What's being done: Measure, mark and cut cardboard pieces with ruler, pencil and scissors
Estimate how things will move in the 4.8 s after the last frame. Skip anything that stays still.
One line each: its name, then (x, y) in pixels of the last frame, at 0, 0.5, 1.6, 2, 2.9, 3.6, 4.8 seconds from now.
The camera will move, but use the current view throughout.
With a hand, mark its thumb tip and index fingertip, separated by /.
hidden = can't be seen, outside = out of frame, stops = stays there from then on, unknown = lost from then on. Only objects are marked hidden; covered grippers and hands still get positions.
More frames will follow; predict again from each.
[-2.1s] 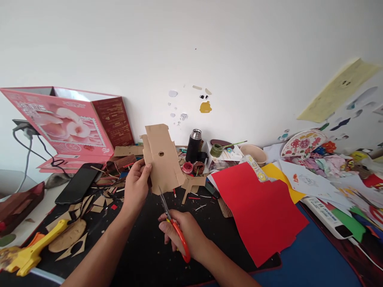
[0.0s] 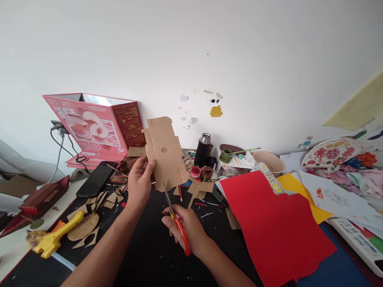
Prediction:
red and yellow scissors: (175, 218) (173, 227) (175, 231) (175, 232) (175, 232) (175, 232) (179, 234)
cardboard piece with round hole: (166, 153) (164, 157) (165, 162) (165, 164) (165, 166) (165, 166) (167, 170)
left hand: (155, 160)/(154, 156) (152, 165)/(152, 161) (153, 171)/(153, 167) (154, 172)/(154, 170) (155, 174)/(155, 173) (155, 174)/(154, 175) (158, 179)/(156, 178)
right hand: (160, 219)/(162, 215) (157, 227)/(159, 222) (158, 231)/(160, 226) (161, 232)/(162, 232) (164, 227)/(167, 237) (159, 231)/(163, 232) (160, 233)/(164, 228)

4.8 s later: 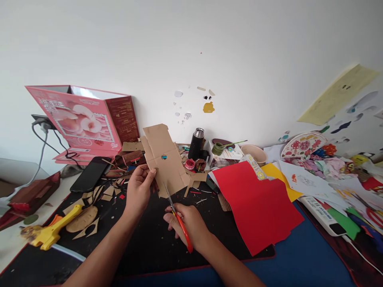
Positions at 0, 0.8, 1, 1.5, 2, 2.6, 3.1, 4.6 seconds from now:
right hand: (160, 216)/(163, 213) (167, 209)/(177, 221) (168, 208)/(177, 219) (169, 210)/(176, 221) (159, 222)/(166, 214) (156, 233)/(165, 209) (159, 222)/(164, 209) (168, 205)/(172, 218)

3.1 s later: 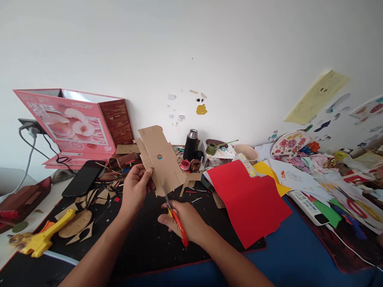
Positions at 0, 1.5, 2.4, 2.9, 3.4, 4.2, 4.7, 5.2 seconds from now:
cardboard piece with round hole: (161, 159) (165, 165) (165, 165) (165, 161) (165, 161) (164, 161) (168, 165) (167, 166)
left hand: (153, 167)/(151, 169) (156, 171)/(154, 174) (154, 168)/(153, 173) (154, 167)/(153, 173) (153, 166)/(152, 172) (152, 168)/(152, 173) (157, 171)/(156, 176) (157, 172)/(156, 177)
right hand: (155, 222)/(160, 209) (164, 205)/(168, 217) (157, 215)/(163, 215) (157, 218)/(164, 210) (155, 229)/(162, 208) (160, 212)/(162, 210) (161, 208)/(166, 218) (162, 207)/(171, 219)

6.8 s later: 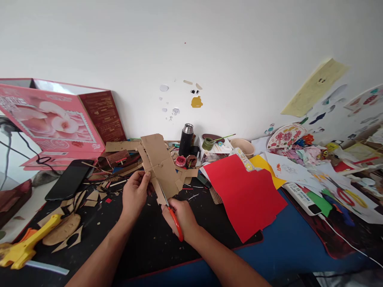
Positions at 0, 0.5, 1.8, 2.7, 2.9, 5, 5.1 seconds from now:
red and yellow scissors: (169, 208) (170, 210) (169, 214) (176, 210) (177, 208) (186, 210) (188, 211)
cardboard piece with round hole: (160, 167) (160, 168) (160, 171) (153, 182) (150, 181) (186, 216) (171, 216)
narrow cardboard strip: hidden hidden (150, 178) (137, 183) (134, 187) (171, 216) (152, 190)
left hand: (151, 172)/(150, 178) (150, 172)/(149, 178) (150, 177)/(150, 182) (137, 176)/(135, 180) (136, 178)/(134, 181) (169, 207)/(168, 216) (151, 183)/(153, 191)
right hand: (162, 207)/(168, 217) (154, 219)/(160, 212) (162, 211)/(162, 220) (165, 204)/(167, 214) (170, 198)/(167, 209) (182, 197)/(173, 209) (179, 201)/(173, 211)

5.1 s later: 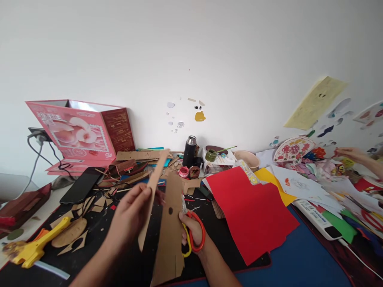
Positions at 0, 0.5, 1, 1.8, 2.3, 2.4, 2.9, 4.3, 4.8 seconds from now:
red and yellow scissors: (189, 223) (181, 230) (187, 222) (188, 221) (187, 223) (187, 223) (185, 225) hidden hidden
cardboard piece with round hole: (171, 227) (158, 234) (165, 221) (167, 217) (165, 218) (165, 219) (163, 223) (167, 216) (169, 223)
narrow cardboard strip: (153, 194) (154, 148) (151, 158) stops
left hand: (153, 189)/(154, 198) (150, 147)/(152, 140) (160, 190)/(161, 184) (153, 212)/(142, 225) (160, 204)/(164, 208) (159, 203)/(165, 209) (158, 210)/(166, 212) (150, 221)/(162, 219) (153, 235)/(164, 235)
right hand: (179, 212)/(173, 222) (166, 225)/(164, 224) (176, 213)/(175, 216) (177, 212)/(177, 214) (175, 213)/(177, 216) (176, 214)/(178, 218) (173, 216)/(173, 218) unknown

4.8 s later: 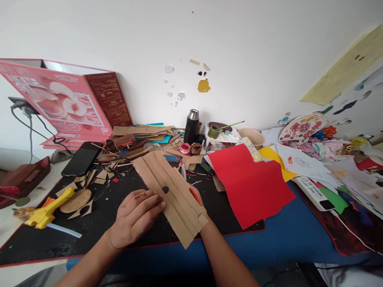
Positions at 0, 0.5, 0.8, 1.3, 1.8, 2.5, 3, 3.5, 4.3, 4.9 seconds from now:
cardboard piece with round hole: (171, 195) (162, 185) (143, 160) (156, 169) (155, 172) (163, 160) stops
left hand: (155, 205)/(166, 206) (149, 184)/(147, 184) (141, 166)/(135, 167) (153, 171)/(151, 171) (162, 179)/(161, 177) (169, 168)/(169, 164) (171, 171)/(171, 169) (165, 165)/(168, 168) (169, 171)/(170, 167) (169, 171)/(170, 167)

